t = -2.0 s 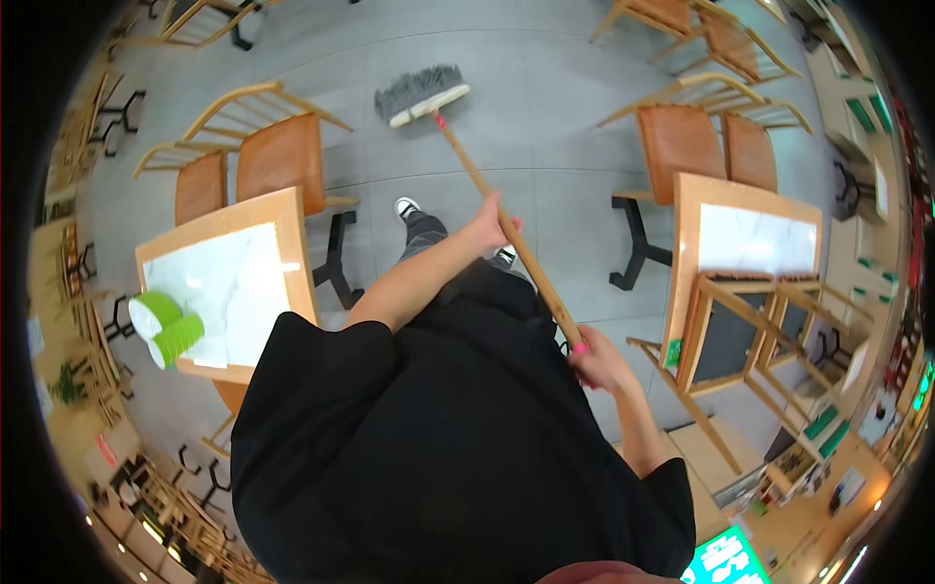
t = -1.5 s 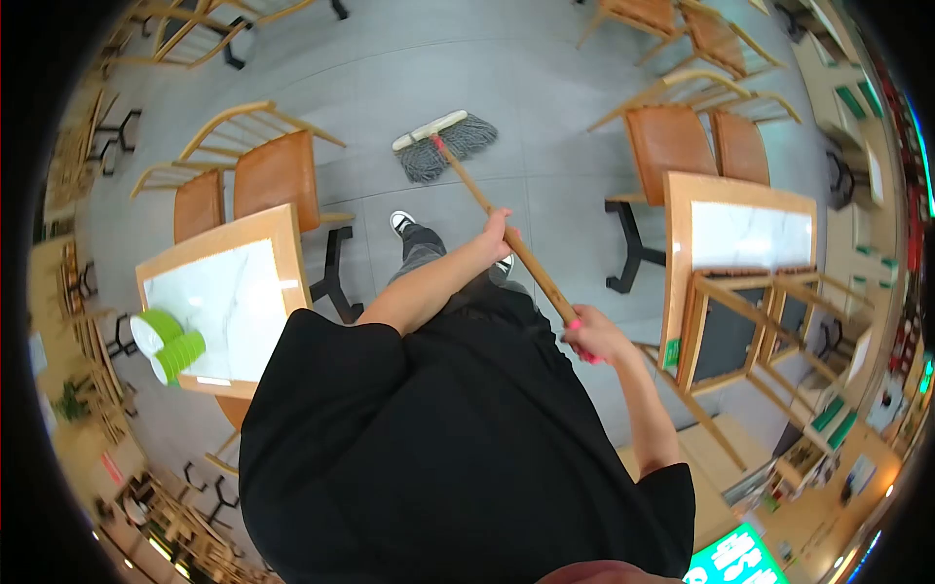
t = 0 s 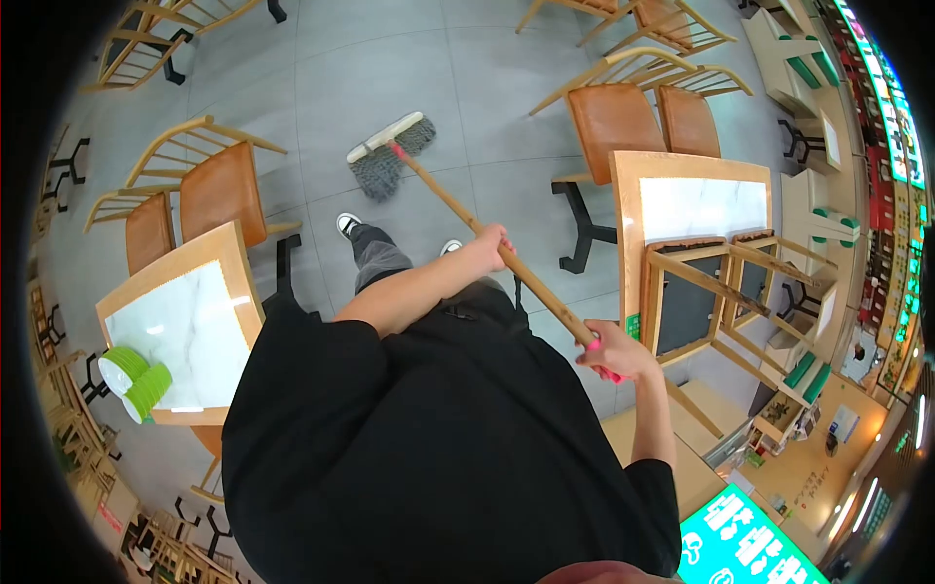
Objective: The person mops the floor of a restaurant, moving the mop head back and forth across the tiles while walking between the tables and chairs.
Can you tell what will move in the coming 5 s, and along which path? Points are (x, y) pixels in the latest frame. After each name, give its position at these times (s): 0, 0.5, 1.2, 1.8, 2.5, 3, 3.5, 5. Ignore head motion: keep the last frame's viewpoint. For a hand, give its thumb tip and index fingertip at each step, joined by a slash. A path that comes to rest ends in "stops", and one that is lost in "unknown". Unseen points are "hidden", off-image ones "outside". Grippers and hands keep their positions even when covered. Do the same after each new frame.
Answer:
wooden-handled mop with gray string head: (441, 193) (353, 138) (339, 140) (397, 177) (296, 131) (400, 181) (354, 165) (409, 171)
left hand: (505, 230)/(503, 236) (413, 173)/(419, 175) (377, 177)/(396, 182) (458, 210)/(466, 221) (338, 184)/(351, 188) (462, 205)/(468, 219) (408, 178)/(416, 186) (442, 197)/(446, 200)
right hand: (582, 362)/(583, 349) (463, 219)/(467, 217) (420, 250)/(433, 250) (530, 327)/(534, 324) (349, 191)/(356, 192) (553, 360)/(555, 348) (474, 278)/(474, 270) (513, 307)/(512, 299)

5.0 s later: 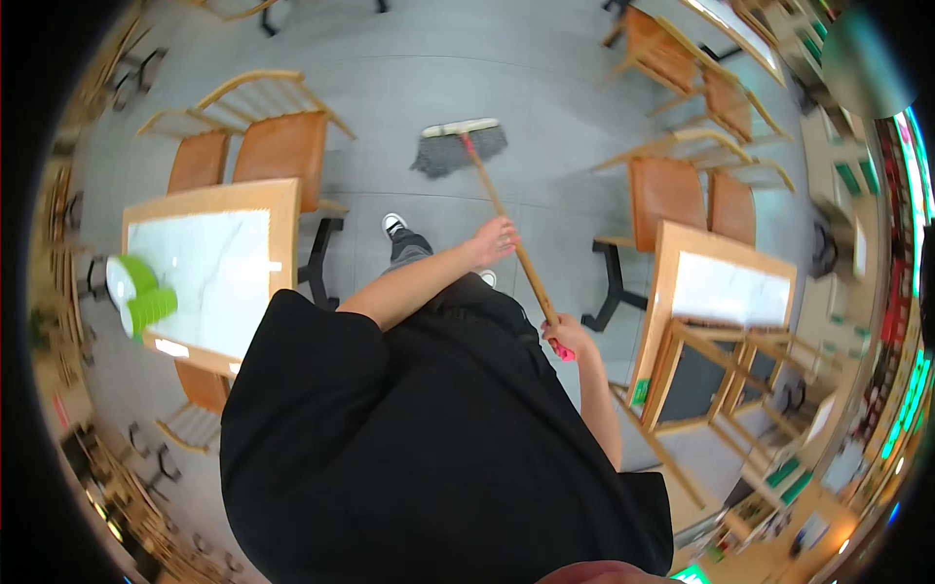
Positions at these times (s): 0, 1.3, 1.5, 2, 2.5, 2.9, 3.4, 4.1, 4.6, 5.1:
wooden-handled mop with gray string head: (488, 187) (528, 254) (528, 255) (505, 187) (455, 49) (501, 160) (524, 270) (494, 216) (472, 98) (519, 192)
left hand: (511, 220)/(512, 224) (548, 291)/(548, 284) (548, 296)/(549, 293) (467, 214)/(471, 213) (400, 199)/(403, 195) (505, 235)/(511, 210) (534, 407)/(523, 397) (510, 329)/(531, 331) (471, 196)/(468, 179) (538, 238)/(540, 253)
right hand: (549, 338)/(549, 331) (556, 448)/(558, 441) (535, 458)/(537, 450) (541, 340)/(545, 338) (465, 96)/(470, 95) (555, 351)/(553, 341) (539, 464)/(542, 450) (510, 393)/(512, 388) (477, 150)/(478, 153) (564, 381)/(566, 373)

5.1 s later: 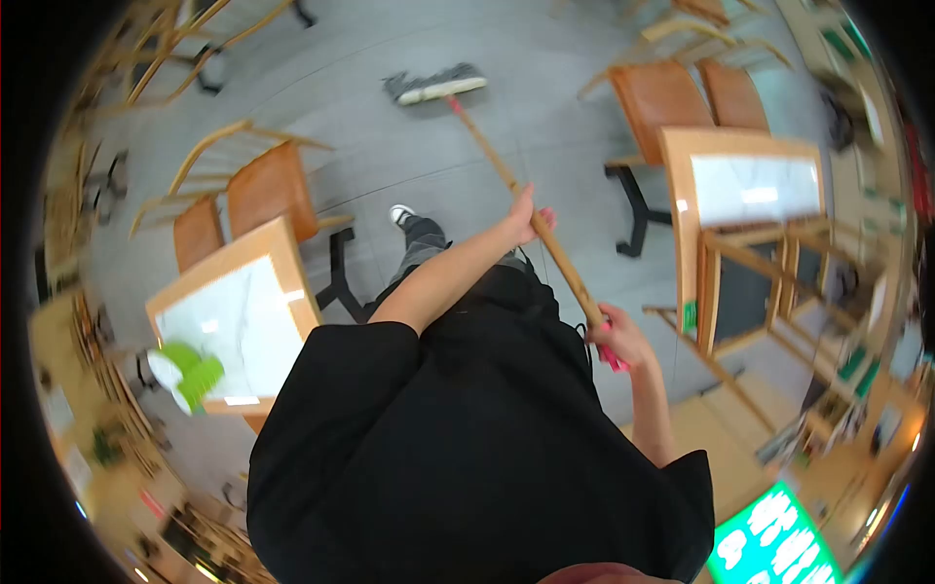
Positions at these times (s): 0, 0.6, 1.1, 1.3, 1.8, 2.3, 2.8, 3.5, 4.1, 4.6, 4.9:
wooden-handled mop with gray string head: (488, 150) (519, 165) (427, 46) (417, 55) (514, 199) (508, 201) (319, 105) (445, 185) (471, 205) (317, 115) (312, 125)
left hand: (529, 188)/(538, 203) (540, 211)/(541, 219) (402, 178)/(406, 176) (395, 202)/(400, 202) (546, 294)/(562, 293) (565, 282)/(568, 278) (343, 193)/(339, 188) (518, 242)/(537, 231) (539, 288)/(544, 284) (351, 196)/(346, 187) (378, 226)/(361, 208)
right hand: (590, 337)/(591, 327) (579, 321)/(582, 320) (457, 91)/(462, 93) (442, 115)/(449, 119) (592, 379)/(603, 368) (613, 347)/(623, 344) (364, 134)/(374, 133) (573, 315)/(576, 298) (602, 346)/(607, 330) (382, 138)/(391, 134) (376, 161)/(385, 157)

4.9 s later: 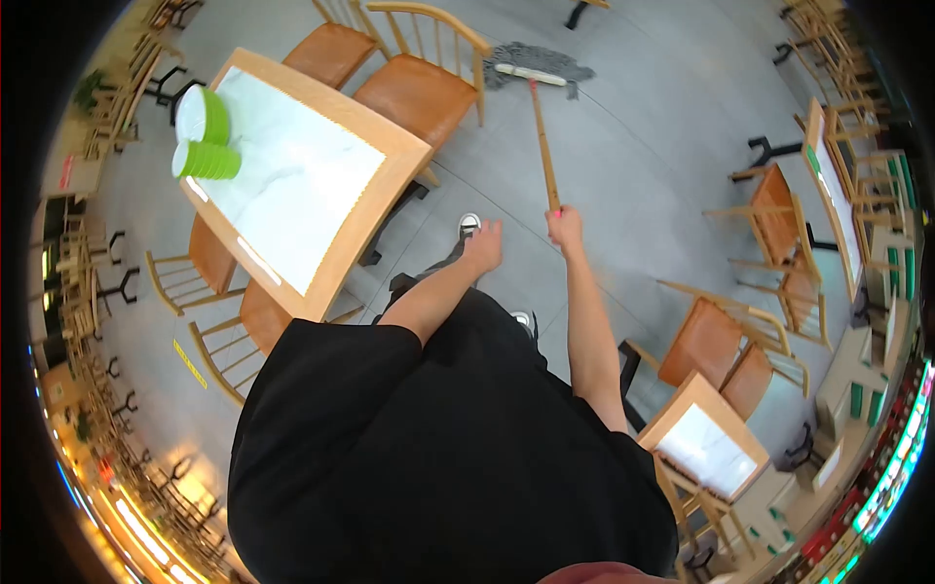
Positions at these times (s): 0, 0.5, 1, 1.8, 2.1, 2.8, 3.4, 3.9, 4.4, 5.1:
wooden-handled mop with gray string head: (541, 131) (563, 308) (562, 260) (543, 284) (545, 266) (534, 254) (511, 207) (538, 265) (516, 219) (589, 331)
left hand: (496, 252)/(498, 225) (545, 400)/(548, 400) (583, 327)/(585, 323) (551, 386)/(557, 377) (572, 358)/(577, 351) (567, 357)/(572, 349) (535, 288)/(542, 287) (558, 361)/(564, 356) (536, 315)/(540, 312) (563, 390)/(568, 396)
right hand: (547, 212)/(552, 215) (567, 479)/(580, 460) (622, 392)/(623, 370) (582, 442)/(590, 425) (604, 408)/(609, 392) (593, 404)/(601, 387) (549, 329)/(555, 322) (581, 406)/(589, 387) (553, 349)/(561, 332) (585, 497)/(604, 482)

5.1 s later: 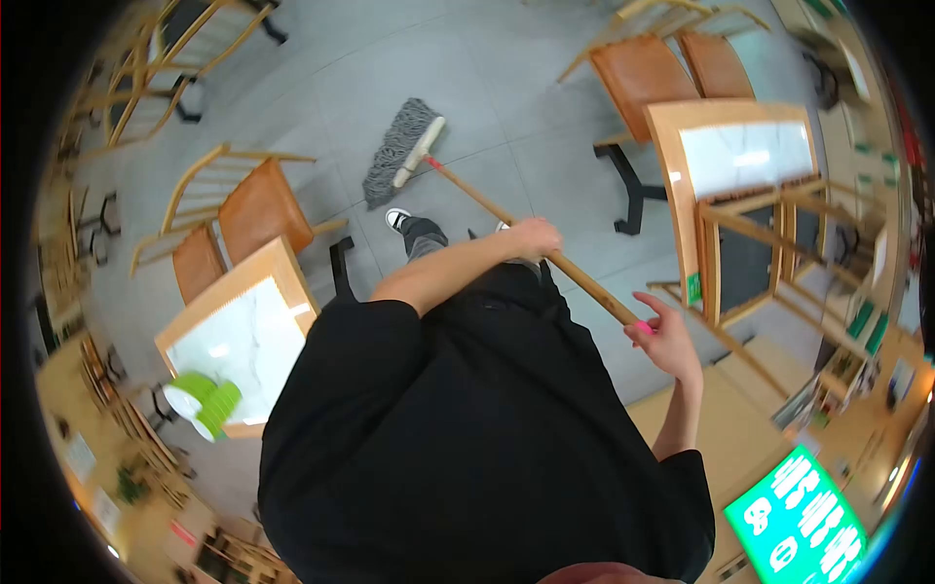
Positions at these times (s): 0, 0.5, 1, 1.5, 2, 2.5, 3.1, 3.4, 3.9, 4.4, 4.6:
wooden-handled mop with gray string head: (479, 199) (547, 214) (518, 159) (476, 161) (443, 136) (421, 126) (429, 112) (383, 90) (352, 46) outside outside
left hand: (540, 254)/(551, 253) (564, 292)/(569, 292) (549, 216)/(551, 209) (516, 239)/(520, 231) (491, 197)/(493, 193) (524, 215)/(523, 203) (524, 238)/(523, 227) (470, 210)/(471, 199) (432, 156)/(431, 148) (453, 15)/(453, 14) outside
right hand: (630, 332)/(638, 297) (654, 368)/(657, 366) (634, 258)/(637, 259) (559, 302)/(561, 306) (515, 251)/(517, 251) (491, 186)/(496, 188) (494, 222)/(498, 225) (435, 194)/(439, 195) (405, 111)/(401, 95) outside outside

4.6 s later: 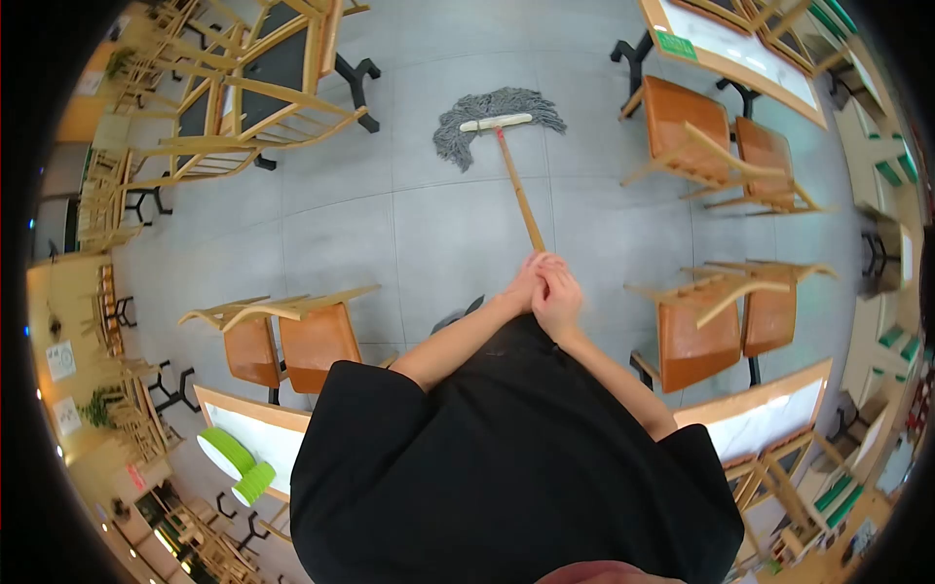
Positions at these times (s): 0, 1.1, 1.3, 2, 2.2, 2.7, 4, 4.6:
wooden-handled mop with gray string head: (516, 180) outside outside outside outside outside outside outside
left hand: (558, 290)/(564, 273) (455, 15)/(463, 11) (455, 0)/outside outside outside outside outside outside
right hand: (543, 280)/(542, 270) outside outside outside outside outside outside outside

